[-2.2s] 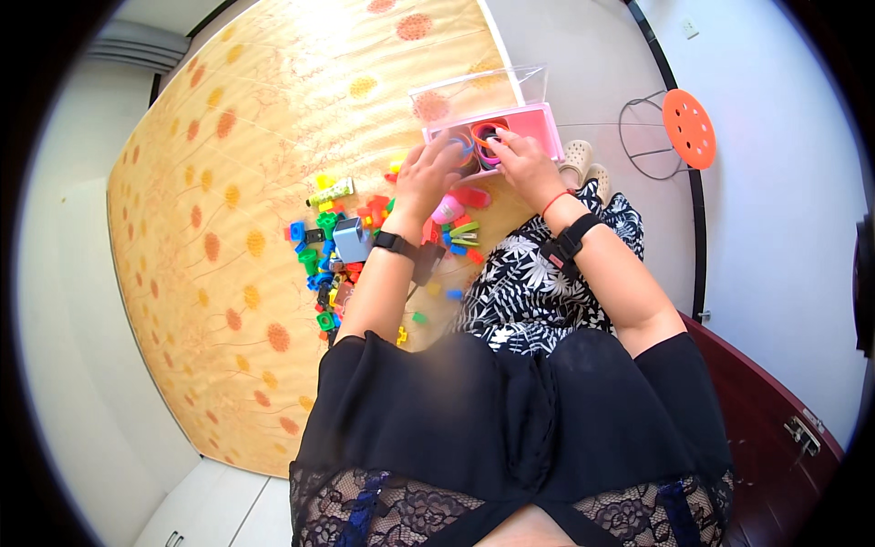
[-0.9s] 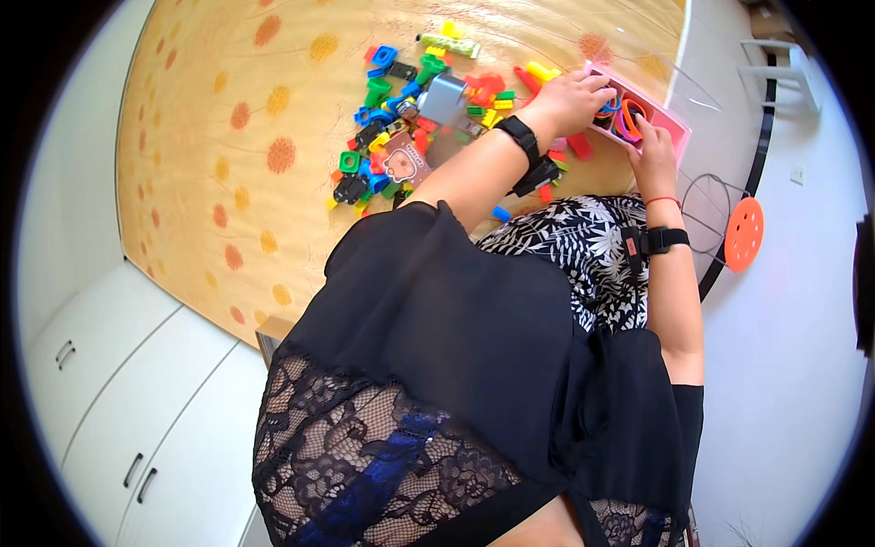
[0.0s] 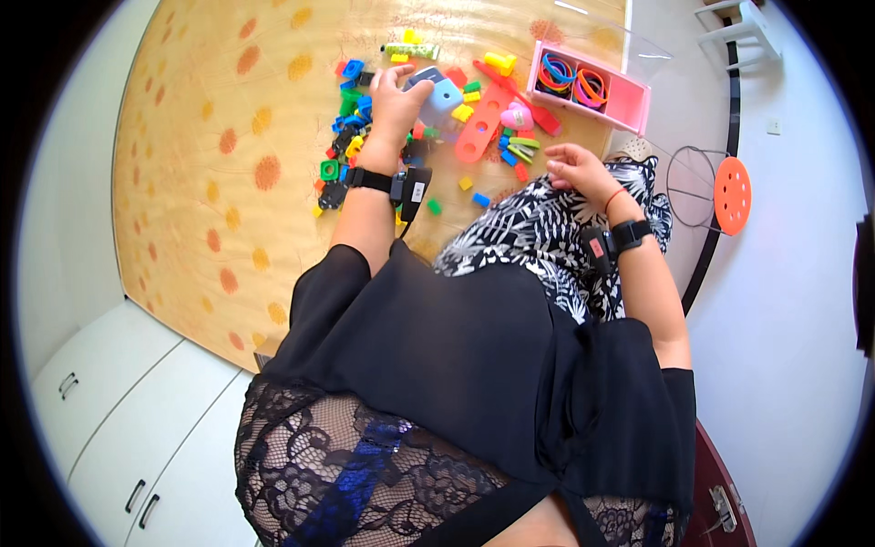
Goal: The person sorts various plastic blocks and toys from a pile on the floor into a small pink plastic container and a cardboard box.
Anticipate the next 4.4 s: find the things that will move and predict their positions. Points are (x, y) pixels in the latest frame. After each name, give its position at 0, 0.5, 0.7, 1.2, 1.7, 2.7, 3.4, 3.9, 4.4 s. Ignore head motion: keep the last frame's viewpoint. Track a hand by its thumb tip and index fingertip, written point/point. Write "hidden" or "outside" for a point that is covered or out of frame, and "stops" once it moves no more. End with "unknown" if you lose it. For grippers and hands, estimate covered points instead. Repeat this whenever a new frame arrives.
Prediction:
light blue boxy pencil sharpener: (436, 96) (466, 28) (473, 31) (448, 54) stops
round pink toy: (515, 116) (515, 116) (515, 116) (515, 116) (503, 131) (557, 149) (596, 167) (600, 156) (603, 150)
brown bear-print packet: (376, 162) (376, 162) (376, 162) (376, 162) (376, 162) (382, 162) (596, 152) (609, 92) (619, 101)
left hand: (426, 81)/(410, 69) (466, 26)/(449, 14) (467, 27)/(460, 6) (496, 102)/(509, 96) (505, 138)/(506, 125) (373, 136)/(362, 138) (578, 145)/(580, 142) (601, 102)/(588, 90) (608, 96)/(597, 77)
right hand: (548, 164)/(543, 154) (556, 166)/(549, 159) (571, 153)/(564, 144) (597, 154)/(588, 147) (556, 152)/(548, 149) (567, 152)/(555, 144) (592, 153)/(589, 133) (612, 143)/(605, 136) (621, 141)/(622, 140)

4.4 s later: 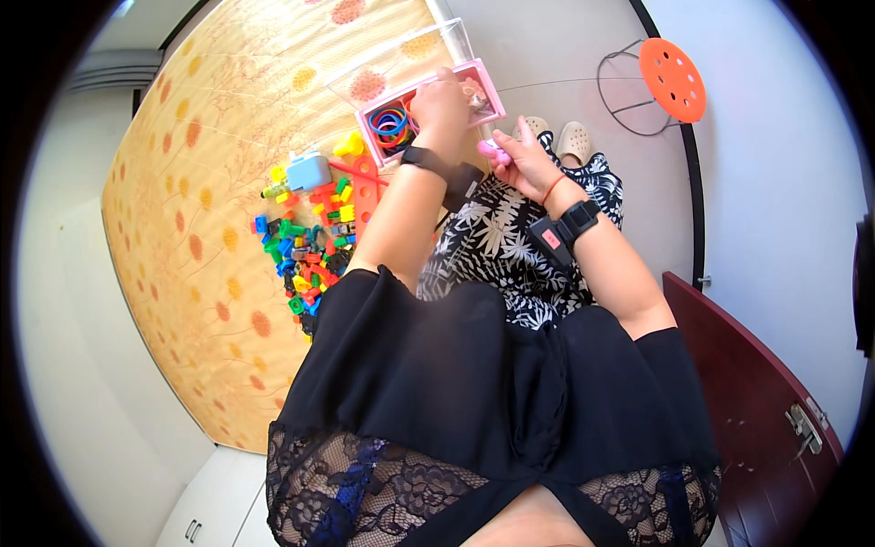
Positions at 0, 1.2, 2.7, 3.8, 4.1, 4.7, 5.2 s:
round pink toy: (494, 152) (494, 149) (457, 107) stops
left hand: (468, 91)/(447, 80) (506, 152)/(505, 140) (386, 191)/(362, 171) (329, 248)/(314, 248) (382, 269)/(367, 272) (406, 186)/(415, 168) (377, 202)/(378, 188)
right hand: (498, 134)/(512, 121) (501, 137)/(493, 121) (516, 123)/(502, 106) (446, 196)/(434, 184) (445, 192)/(434, 182) (479, 146)/(476, 112) (489, 148)/(485, 115)

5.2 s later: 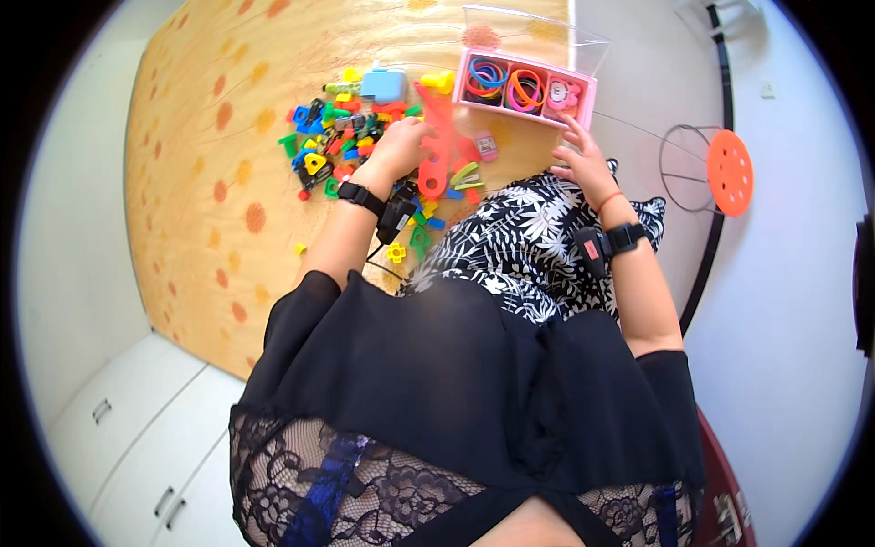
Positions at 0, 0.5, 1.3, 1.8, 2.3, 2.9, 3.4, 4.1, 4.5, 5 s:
pink plastic organizer with clear lid: (525, 90) (525, 90) (525, 90) (525, 90) (525, 90) (525, 90) (525, 90) (525, 90) (525, 90) (505, 164)
round pink toy: (561, 93) (561, 93) (561, 93) (561, 93) (561, 93) (561, 93) (561, 93) (561, 93) (561, 93) (547, 170)
yellow cross-shaped toy nut: (396, 253) (396, 253) (416, 210) (422, 230) stops
left hand: (426, 148)/(434, 136) (386, 192)/(385, 174) (434, 219)/(407, 200) (368, 227)/(361, 219) (385, 228)/(360, 213) (366, 175)/(343, 156) (378, 157)/(364, 133) (405, 151)/(404, 137) (467, 94)/(456, 93) (443, 164)/(440, 164)
right hand: (558, 147)/(564, 118) (527, 187)/(521, 164) (509, 237)/(506, 208) (471, 258)/(474, 249) (471, 246)/(464, 241) (487, 232)/(481, 222) (494, 206)/(487, 191) (513, 192)/(505, 173) (545, 192)/(547, 168) (579, 171)/(566, 163)

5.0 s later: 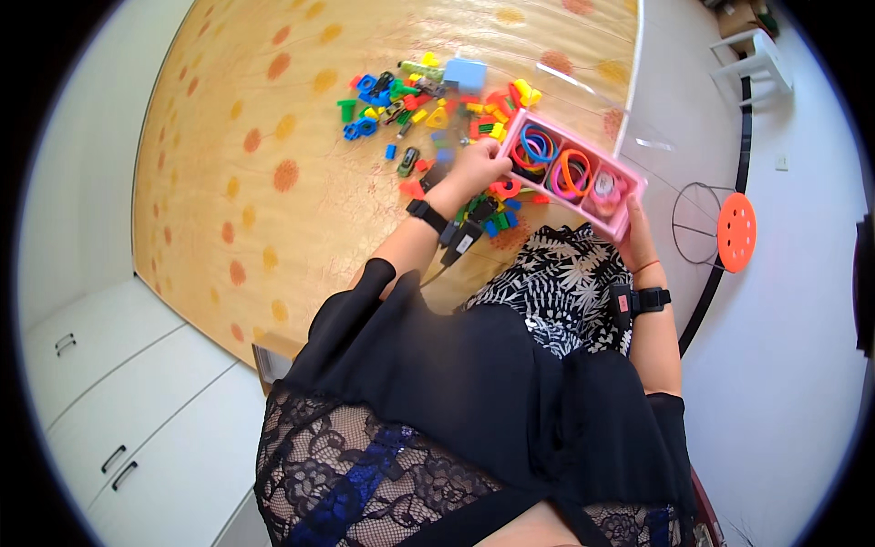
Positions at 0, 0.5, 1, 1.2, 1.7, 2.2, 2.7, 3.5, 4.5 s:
pink plastic organizer with clear lid: (570, 174) (586, 202) (603, 175) (598, 158) (594, 116) (579, 109) stops
round pink toy: (606, 186) (617, 221) (626, 203) (617, 188) (618, 147) (598, 134) stops
cardboard box: (275, 360) (275, 360) (275, 360) (275, 360) (265, 390) (258, 414) (295, 226) (622, 198) (603, 232)
clear plastic tray: (271, 364) (271, 364) (271, 364) (271, 364) (264, 382) (258, 397) (311, 210) (617, 225) (514, 39)
left hand: (508, 162)/(503, 162) (444, 205)/(426, 184) (450, 157)/(444, 139) (463, 180)/(459, 161) (409, 189)/(400, 174) (267, 337)/(268, 343) (372, 204)/(378, 183) (566, 201)/(556, 180) (489, 81)/(486, 80)
right hand: (630, 193)/(615, 187) (625, 234)/(616, 221) (632, 215)/(628, 203) (622, 193)/(612, 186) (619, 176)/(611, 167) (560, 205)/(550, 188) (568, 230)/(560, 213) (638, 244)/(638, 215) (657, 275)/(643, 265)

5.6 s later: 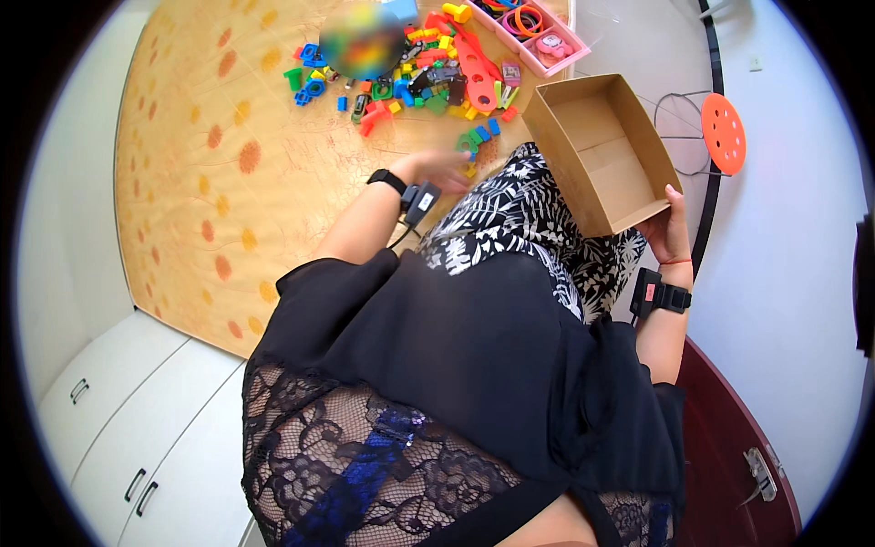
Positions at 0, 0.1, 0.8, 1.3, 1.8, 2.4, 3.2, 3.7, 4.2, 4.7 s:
pink plastic organizer with clear lid: (529, 25) (529, 25) (529, 25) (529, 25) (529, 25) (529, 25) (561, 37) outside outside outside
round pink toy: (551, 44) (551, 44) (551, 44) (551, 44) (551, 44) (551, 44) (597, 39) outside outside outside
cardboard box: (602, 153) (602, 151) (487, 142) (606, 129) (625, 144) (647, 120) (661, 111) (624, 101) (538, 81) (547, 80)
large yellow toy bolt: (457, 12) (457, 12) (457, 12) (457, 12) (457, 12) (457, 12) (457, 12) (457, 12) outside (497, 52)
red plastic strip with holes: (476, 77) (476, 77) (476, 77) (476, 77) (457, 42) (446, 35) stops
yellow cross-shaped toy nut: (480, 154) (483, 153) hidden hidden (462, 134) stops
left hand: (469, 152)/(465, 163) (479, 134)/(477, 149) (412, 124)/(423, 121) (521, 130)/(536, 123) (485, 94)/(487, 83) (500, 79)/(497, 63) (502, 37)/(494, 41) (519, 9)/(520, 13) (470, 15)/(477, 10) (489, 76)/(494, 67)
right hand: (671, 184)/(647, 175) (669, 182)/(644, 173) (558, 115)/(543, 116) (683, 153)/(658, 142) (683, 177)/(667, 173) (678, 160)/(672, 163) (682, 159)/(673, 159) (649, 150)/(652, 148) (581, 128)/(585, 128) (584, 127)/(582, 128)

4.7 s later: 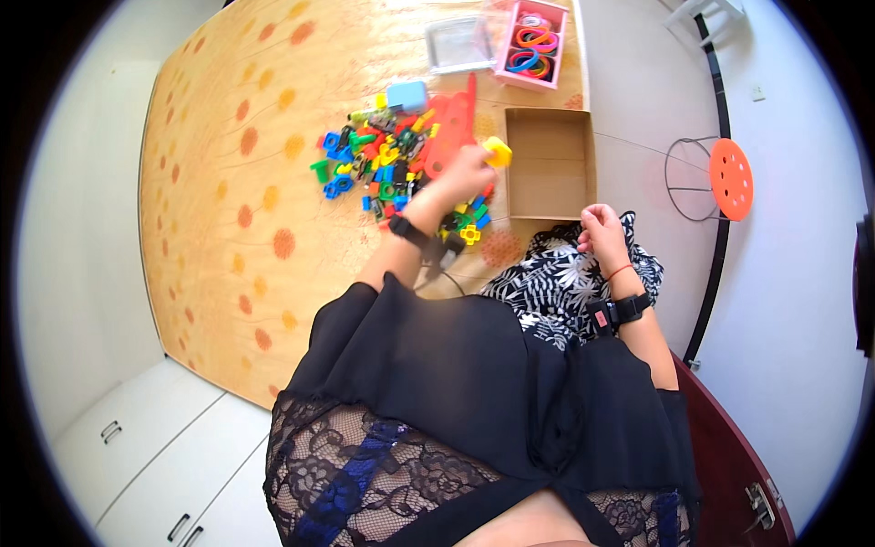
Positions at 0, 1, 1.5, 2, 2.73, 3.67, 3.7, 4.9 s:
large yellow toy bolt: (496, 152) (523, 173) stops
yellow cross-shaped toy nut: (470, 234) (470, 234) (470, 234) (470, 234) (470, 234) (470, 234) (470, 234) (446, 225)
left hand: (492, 172)/(496, 161) (461, 180)/(450, 168) (478, 233)/(474, 222) (440, 234)/(439, 211) (444, 206)/(439, 193) (475, 220)/(473, 198) (473, 215)/(469, 195) (455, 229)/(456, 210)
right hand: (581, 212)/(580, 211) (545, 230)/(536, 219) (525, 242)/(518, 234) (535, 241)/(528, 235) (537, 221)/(533, 211) (507, 246)/(499, 232) (506, 248)/(498, 233) (497, 255)/(486, 247)

